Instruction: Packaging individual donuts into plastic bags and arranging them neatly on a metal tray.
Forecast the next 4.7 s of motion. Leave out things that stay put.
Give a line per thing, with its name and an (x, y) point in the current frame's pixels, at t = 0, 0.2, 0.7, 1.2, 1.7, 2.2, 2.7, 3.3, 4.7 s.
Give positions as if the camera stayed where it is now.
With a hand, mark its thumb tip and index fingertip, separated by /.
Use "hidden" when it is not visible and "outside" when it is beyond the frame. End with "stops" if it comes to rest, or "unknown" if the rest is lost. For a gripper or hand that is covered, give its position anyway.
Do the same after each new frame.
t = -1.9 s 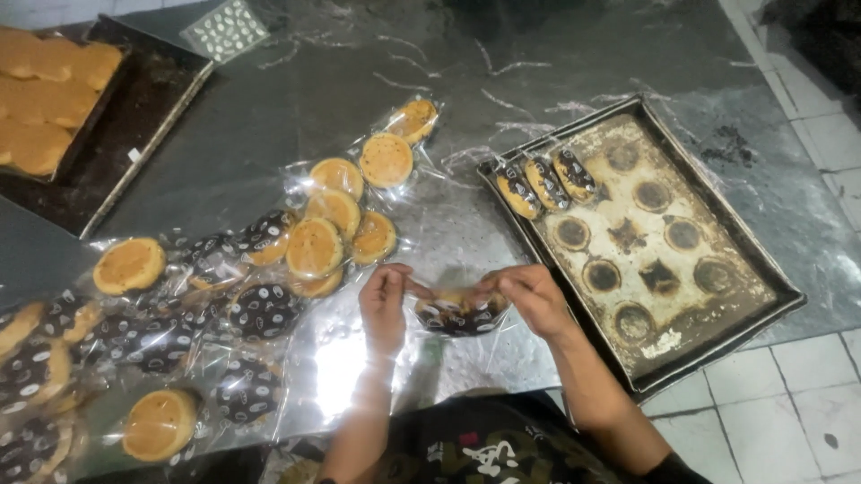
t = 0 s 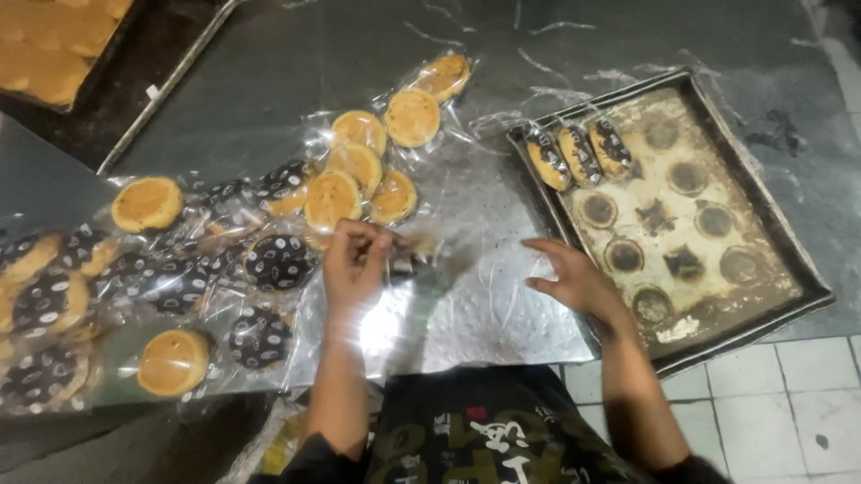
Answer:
metal baking tray: (669, 222) (669, 222) (669, 222) (669, 222) (669, 222) (654, 225) (690, 234) (729, 231) (729, 231)
bagged chocolate-topped donut: (408, 255) (467, 294) (517, 235) (603, 270) (643, 132) (763, 134) stops
bagged chocolate-topped donut: hidden hidden hidden (580, 371) (584, 334) (557, 334) (548, 316) (496, 331) (515, 287)
left hand: (394, 240)/(384, 242) (413, 238)/(407, 240) (435, 251)/(430, 258) (537, 259)/(533, 253) (610, 355)/(595, 300) (634, 310)/(579, 269) (608, 305)/(581, 252) (520, 345)/(490, 287) (483, 280)/(481, 273)
right hand: (538, 293)/(540, 246) (507, 326)/(515, 247) (573, 253)/(589, 247) (617, 312)/(607, 277) (658, 165)/(663, 119) (747, 195)/(747, 202) (807, 266)/(804, 264) (637, 288)/(652, 265) (534, 287)/(535, 260)

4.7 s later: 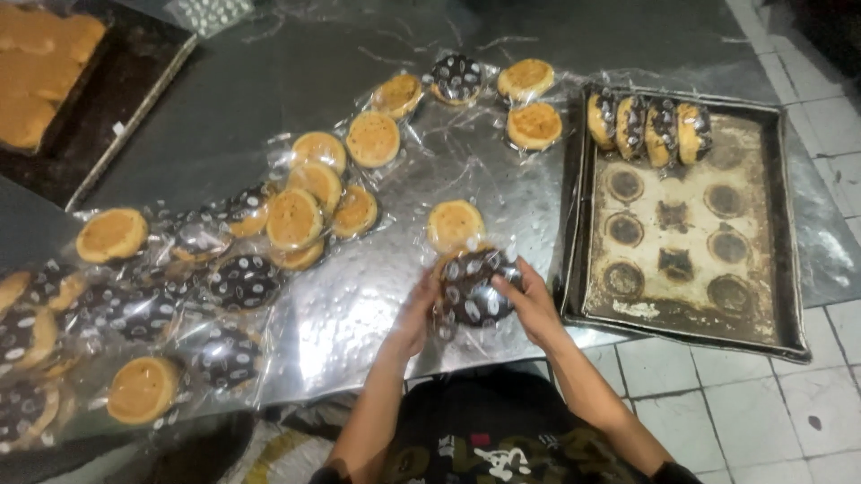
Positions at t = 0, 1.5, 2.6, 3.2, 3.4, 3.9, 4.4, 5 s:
bagged chocolate-topped donut: (475, 286) (733, 127) stops
bagged chocolate-topped donut: (456, 226) (455, 215) (519, 233) (722, 209) (822, 169) (757, 124) (766, 125) (766, 125)
bagged chocolate-topped donut: (354, 211) (354, 211) (354, 211) (368, 220) (390, 234) (516, 237) (535, 237) (552, 220)
bagged chocolate-topped donut: (315, 187) (315, 187) (315, 187) (315, 187) (372, 197) (492, 201) (477, 200) (477, 200)
left hand: (440, 280)/(441, 275) (447, 220)/(433, 214) (441, 267)/(430, 234) (385, 237)/(374, 215) (423, 251)/(404, 229) (529, 277)/(522, 242) (514, 251)/(506, 247) (538, 246)/(525, 227)
right hand: (489, 283)/(490, 258) (715, 132)/(763, 115) (549, 226)/(495, 220) (770, 210)/(700, 182) outside/(801, 147) (735, 143)/(766, 124) (595, 236)/(594, 215) (634, 240)/(605, 206)

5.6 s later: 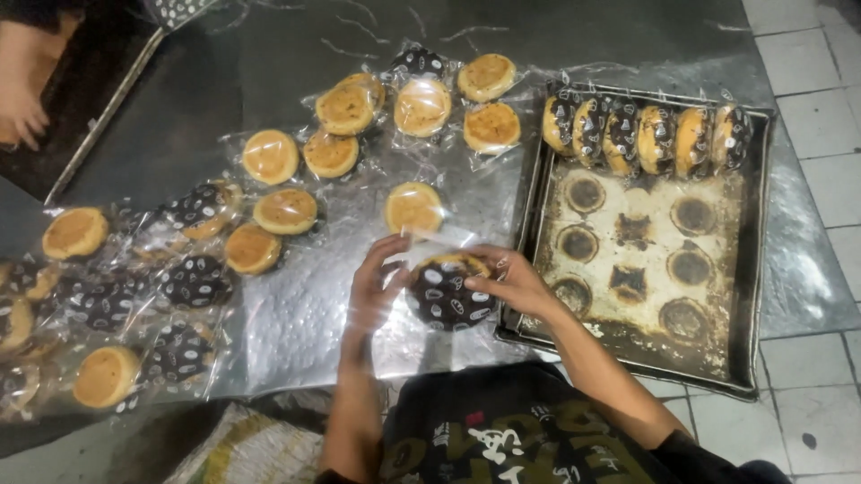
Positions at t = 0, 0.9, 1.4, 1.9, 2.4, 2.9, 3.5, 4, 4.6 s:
bagged chocolate-topped donut: (451, 289) (404, 329) (372, 342) (369, 355) (350, 371) (356, 374) (283, 327) (290, 278) (453, 298)
left hand: (411, 266)/(414, 251) (433, 331)/(425, 317) (406, 354)/(398, 340) (399, 359)/(393, 345) (382, 360)/(374, 349) (380, 349)/(373, 336) (264, 293)/(259, 303) (259, 303)/(244, 314) (422, 268)/(416, 263)
right hand: (465, 285)/(460, 252) (424, 337)/(426, 332) (401, 358)/(407, 349) (395, 352)/(402, 348) (389, 360)/(396, 351) (407, 357)/(414, 350) (369, 354)/(376, 277) (396, 301)/(401, 303) (475, 334)/(453, 287)

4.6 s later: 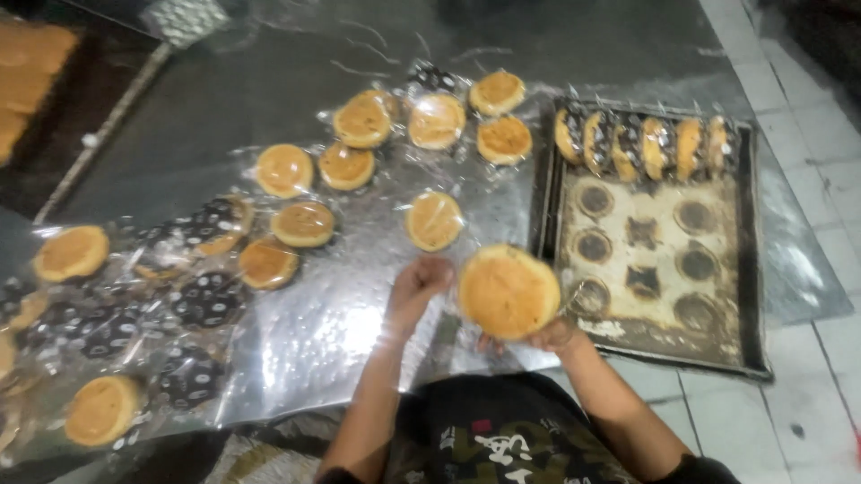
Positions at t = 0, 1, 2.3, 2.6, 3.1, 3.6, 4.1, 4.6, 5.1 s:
bagged chocolate-topped donut: (509, 292) (568, 193) stops
bagged chocolate-topped donut: (435, 221) (412, 263) (438, 341) (436, 354) (444, 371) (404, 288) (426, 231) (400, 263) (536, 265)
left hand: (452, 273)/(444, 268) (410, 267)/(394, 257) (390, 283)/(407, 278) (398, 295)/(408, 298) (447, 349)/(438, 341) (370, 285)/(361, 287) (341, 275)/(335, 279) (327, 267)/(385, 255) (535, 312)/(522, 242)
right hand: (520, 332)/(492, 287) (556, 231)/(594, 177) (452, 343)/(439, 303) (474, 330)/(461, 339) (460, 365)/(459, 356) (467, 333)/(479, 242) (489, 277)/(504, 271) (462, 323)/(457, 293) (531, 293)/(562, 240)

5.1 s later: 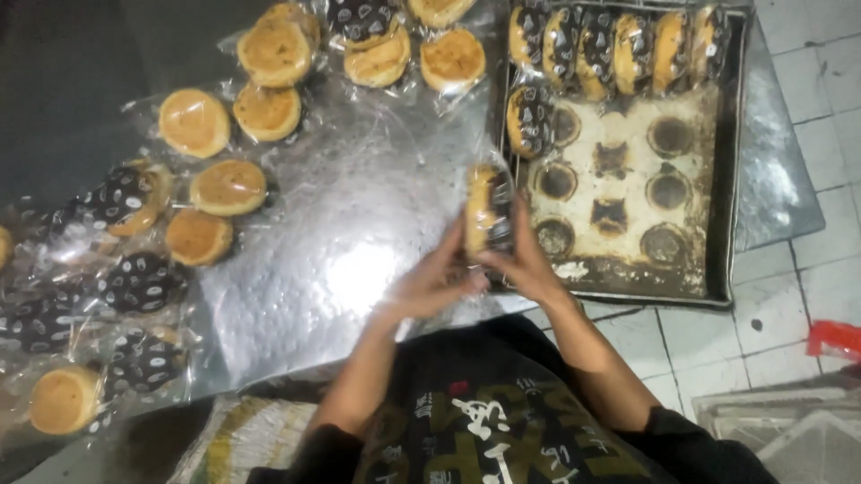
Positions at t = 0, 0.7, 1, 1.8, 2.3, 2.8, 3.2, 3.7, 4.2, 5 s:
bagged chocolate-topped donut: (490, 215) (570, 123) stops
bagged chocolate-topped donut: (452, 60) (455, 56) (438, 70) (668, 179) (605, 117) stops
bagged chocolate-topped donut: (229, 187) (229, 187) (229, 187) (283, 191) (417, 202) (470, 255) (438, 260) (404, 277) (366, 320) (402, 329)
left hand: (480, 280)/(465, 200) (453, 215)/(442, 186) (419, 218)/(412, 201) (312, 205)/(292, 181) (406, 249)/(409, 217) (453, 230)/(454, 230) (431, 278)/(410, 219) (389, 301)/(374, 236) (329, 276)/(336, 257) (408, 321)/(401, 307)
right hand: (479, 254)/(515, 188) (453, 102)/(445, 46) (446, 91)/(447, 76) (704, 175)/(673, 164) (589, 138)/(630, 101) (478, 291)/(457, 207) (480, 232)/(471, 197) (461, 293)/(455, 246) (398, 318)/(392, 261) (443, 318)/(444, 308)

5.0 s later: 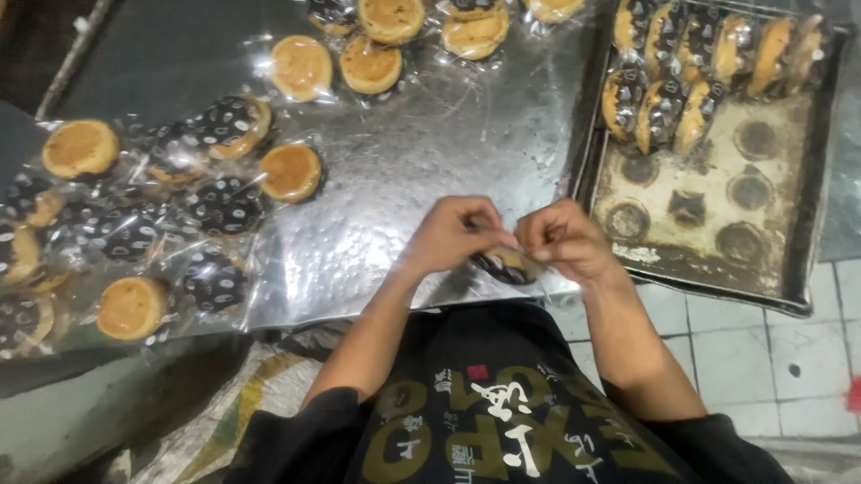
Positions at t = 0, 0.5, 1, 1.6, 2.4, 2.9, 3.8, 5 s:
bagged chocolate-topped donut: (503, 261) (498, 280) (471, 190) (722, 157) (789, 113) (727, 123) stops
bagged chocolate-topped donut: (289, 172) (289, 172) (289, 172) (289, 172) (289, 172) (289, 172) (294, 167) (484, 214)
left hand: (516, 249)/(507, 237) (506, 260)/(500, 248) (446, 179)/(436, 181) (620, 158)/(607, 171) (654, 197)/(634, 184) (585, 201)/(577, 192) (308, 170)/(302, 188) (455, 166)/(454, 176)
right hand: (538, 261)/(539, 253) (519, 271)/(523, 264) (549, 262)/(568, 210) (745, 196)/(775, 189) (742, 152)/(807, 110) (690, 226)/(658, 191) (494, 251)/(476, 235) (501, 240)/(479, 181)

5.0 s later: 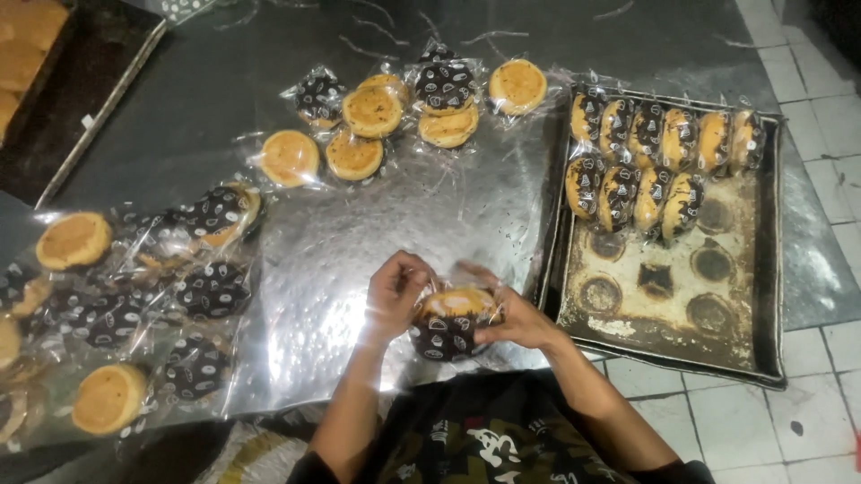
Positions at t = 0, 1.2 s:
left hand: (427, 270)/(427, 277) (400, 288)/(383, 287)
right hand: (472, 343)/(452, 281) (579, 352)/(586, 344)

